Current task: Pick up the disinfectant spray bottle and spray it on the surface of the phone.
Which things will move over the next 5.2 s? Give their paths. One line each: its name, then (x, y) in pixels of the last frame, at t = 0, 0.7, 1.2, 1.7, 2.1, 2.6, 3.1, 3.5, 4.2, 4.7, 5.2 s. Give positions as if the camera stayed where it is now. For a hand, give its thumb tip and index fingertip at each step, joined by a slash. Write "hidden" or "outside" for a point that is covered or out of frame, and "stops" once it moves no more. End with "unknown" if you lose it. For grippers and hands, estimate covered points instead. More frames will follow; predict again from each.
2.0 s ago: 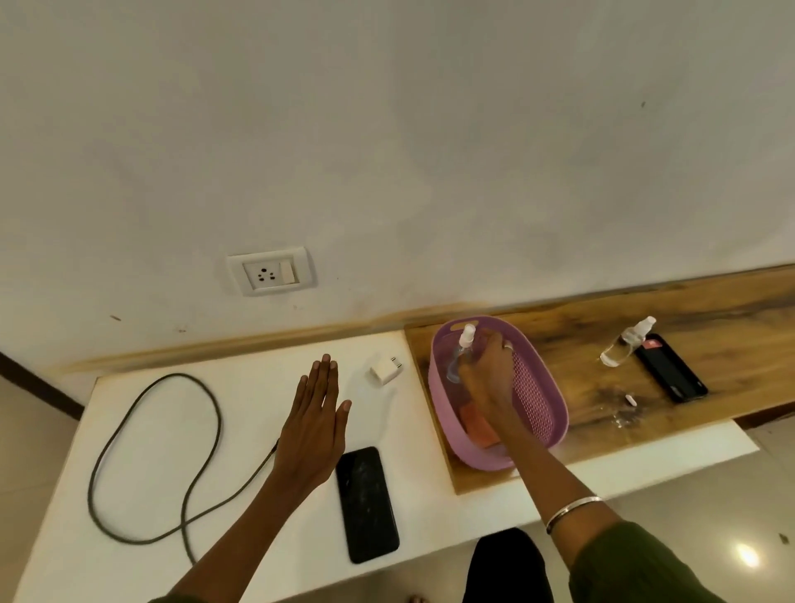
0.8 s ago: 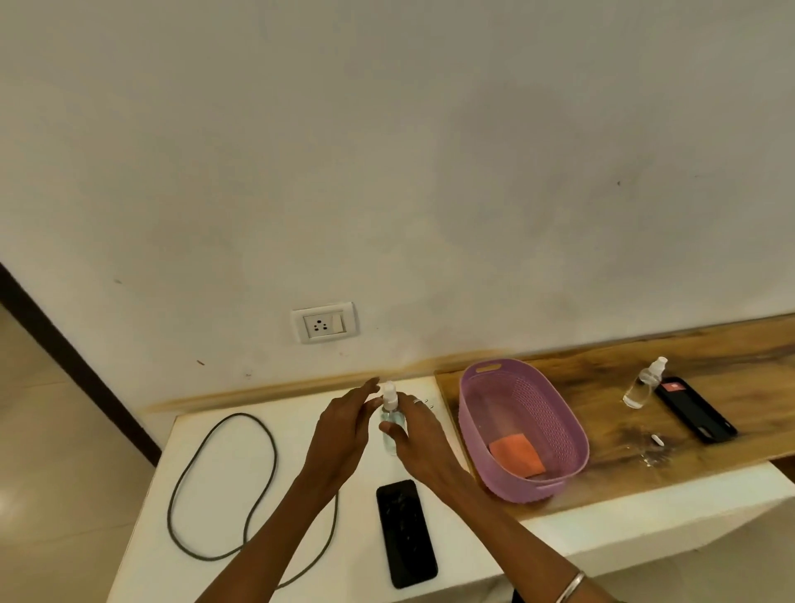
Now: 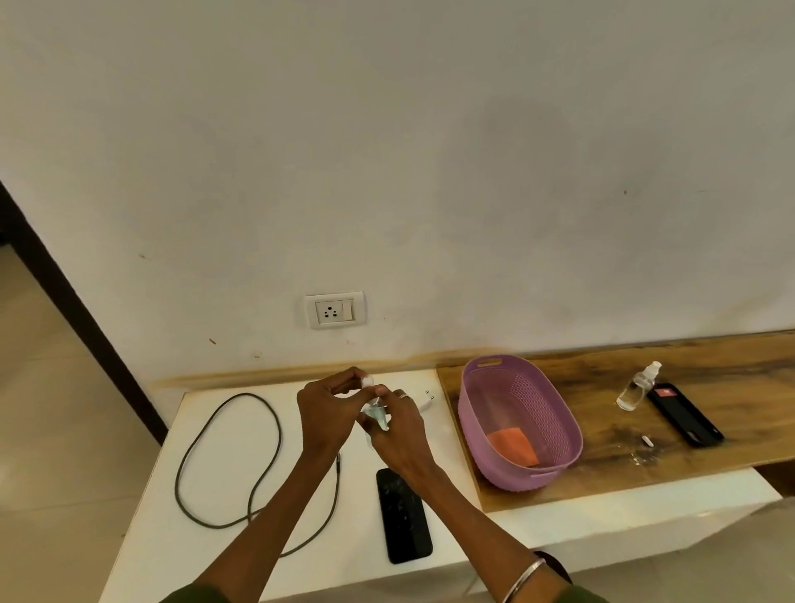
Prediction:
clear spray bottle with bluish liquid: (378, 413) (379, 404) (393, 412) (430, 416) (428, 415) (425, 413) (442, 467) (453, 496) (471, 498) (480, 503) (469, 483)
small clear bottle cap: (369, 383) (371, 376) (368, 361) (366, 409) (358, 438) stops
left hand: (376, 388)/(371, 380) (373, 383)/(377, 373) (382, 367)/(375, 364) (375, 414)/(368, 406) (360, 446)/(359, 437) (381, 467)/(373, 445) (405, 569)/(378, 458) (408, 566)/(376, 462) (407, 566)/(374, 463) (406, 569)/(376, 463) (359, 444)/(366, 426)
right hand: (354, 414)/(366, 394) (361, 406)/(370, 391) (376, 409)/(387, 391) (418, 414)/(424, 391) (416, 413)/(425, 385) (413, 404)/(426, 375) (418, 458)/(425, 423) (425, 498)/(432, 453) (453, 495)/(463, 459) (456, 501)/(475, 460) (448, 477)/(464, 448)

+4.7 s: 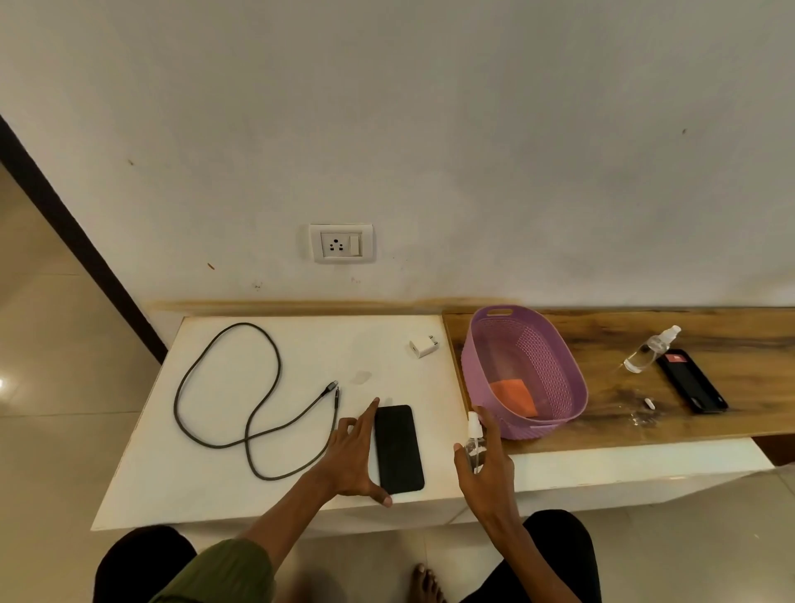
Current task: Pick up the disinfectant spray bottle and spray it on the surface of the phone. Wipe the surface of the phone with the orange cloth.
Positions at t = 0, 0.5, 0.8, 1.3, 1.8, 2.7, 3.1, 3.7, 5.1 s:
clear spray bottle with bluish liquid: (476, 448) (467, 429) (463, 412) (430, 372) (399, 357) (375, 347) (383, 343) (374, 354) (499, 337)
small clear bottle cap: (361, 377) (361, 377) (366, 369) (384, 335) (384, 310) (373, 287) (380, 289) (371, 300) (510, 315)
left hand: (397, 501)/(375, 401) (359, 382)/(366, 365) (356, 376)/(367, 362) (378, 337)/(389, 332) (383, 316)/(389, 306) (371, 281)/(389, 276) (384, 278)/(381, 270) (372, 286)/(375, 280) (382, 487)/(367, 397)
right hand: (452, 444)/(476, 407) (446, 421)/(465, 394) (445, 406)/(462, 382) (413, 365)/(422, 347) (378, 356)/(387, 340) (372, 306)/(359, 301) (372, 306)/(368, 302) (362, 313)/(356, 308) (499, 331)/(502, 325)

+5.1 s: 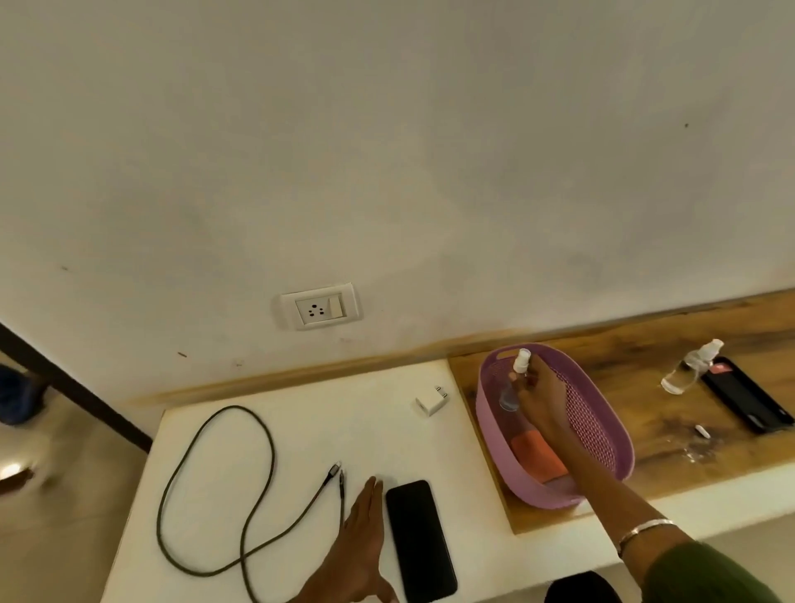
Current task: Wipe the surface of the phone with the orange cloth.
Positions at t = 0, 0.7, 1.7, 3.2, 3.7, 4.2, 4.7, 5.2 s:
orange cloth: (537, 455) (536, 454) (414, 473) (463, 585) (428, 597) (417, 591) (406, 537) (403, 524)
left hand: (407, 597)/(376, 478) outside/(380, 473) outside/(384, 480) outside/(385, 482) (415, 594)/(383, 481) (410, 591)/(385, 483) outside/(387, 484) outside/(385, 483)
right hand: (514, 376)/(516, 368) (537, 441)/(545, 416) (430, 473)/(409, 455) outside/(465, 550) outside/(433, 585) outside/(406, 572) (394, 579)/(382, 529) (392, 582)/(387, 518)

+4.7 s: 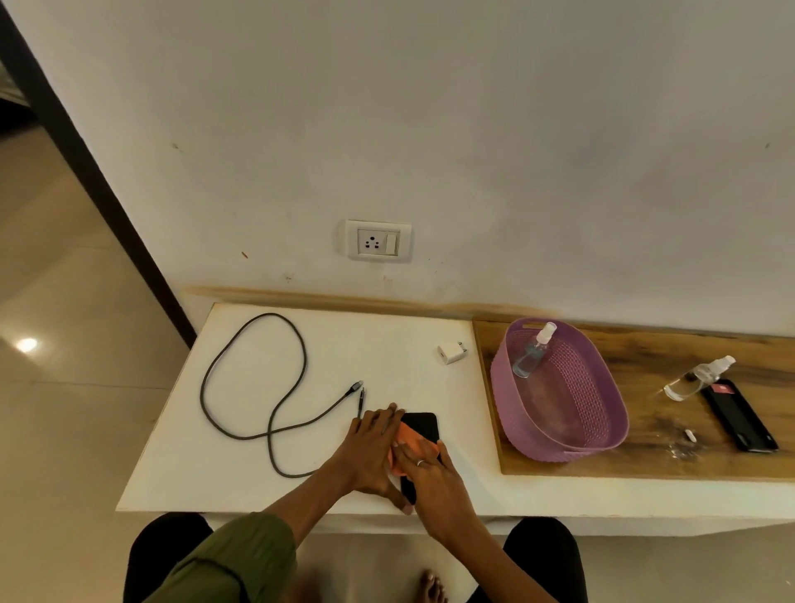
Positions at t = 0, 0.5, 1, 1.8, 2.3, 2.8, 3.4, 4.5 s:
orange cloth: (414, 448) (412, 439) (415, 429) (426, 421) (434, 421) (419, 436) (417, 441) (416, 459)
right hand: (395, 479)/(393, 438) (392, 482)/(398, 432) (379, 510)/(398, 445) (425, 449)/(413, 410) (425, 434)/(438, 407) (430, 469)/(415, 423) (425, 477)/(412, 429) (427, 498)/(404, 454)

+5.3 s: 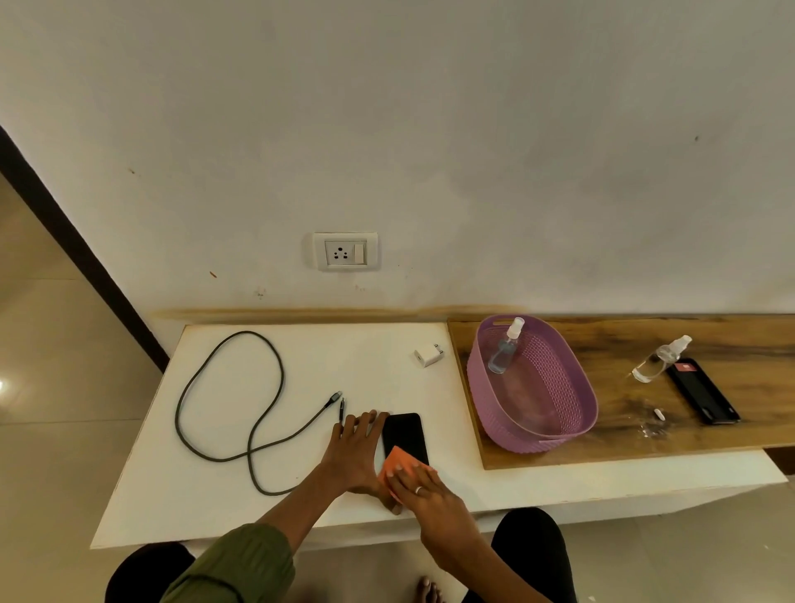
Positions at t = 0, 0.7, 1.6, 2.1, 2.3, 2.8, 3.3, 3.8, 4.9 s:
orange cloth: (404, 472) (407, 483) (407, 493) (427, 497) (412, 505) (404, 492) (400, 436) (409, 426) (412, 485)
right hand: (418, 511)/(392, 464) (418, 527)/(396, 476) (423, 576)/(411, 488) outside/(434, 470) outside/(418, 478) (411, 552)/(396, 480) (386, 483)/(384, 427) (401, 458)/(409, 413) (392, 590)/(406, 474)

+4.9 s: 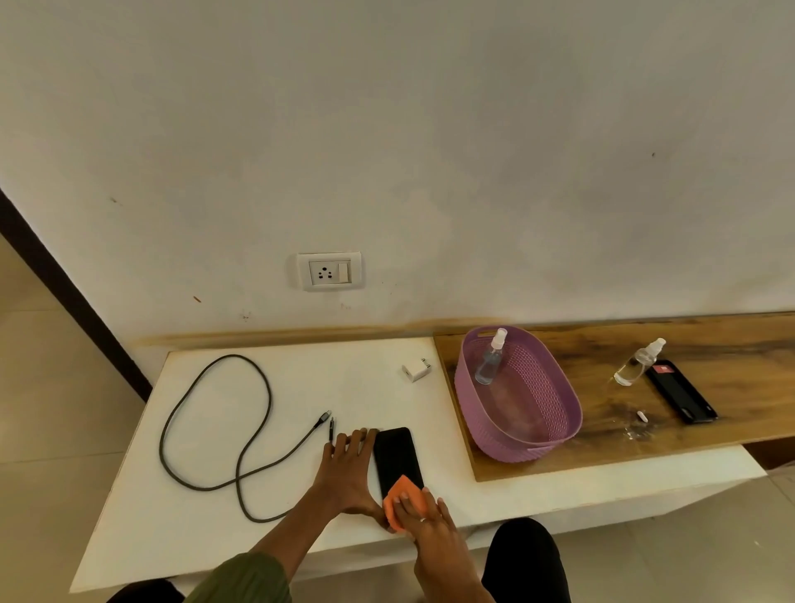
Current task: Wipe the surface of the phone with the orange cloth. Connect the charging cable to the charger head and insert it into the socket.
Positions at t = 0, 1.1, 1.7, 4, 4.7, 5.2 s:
orange cloth: (405, 502) (409, 396) (507, 393) (512, 417) stops
white charger head: (416, 369) (416, 369) (416, 369) (414, 374) (397, 386) (374, 376)
left hand: (392, 521)/(373, 428) (397, 525)/(374, 426) (397, 516)/(374, 422) (309, 419)/(314, 419) (322, 385)/(331, 378) (337, 364)/(340, 361)
right hand: outside/(398, 491) (430, 423)/(406, 383) (507, 389)/(508, 390) (422, 376)/(409, 361) (396, 399)/(398, 375) (362, 393)/(374, 366)

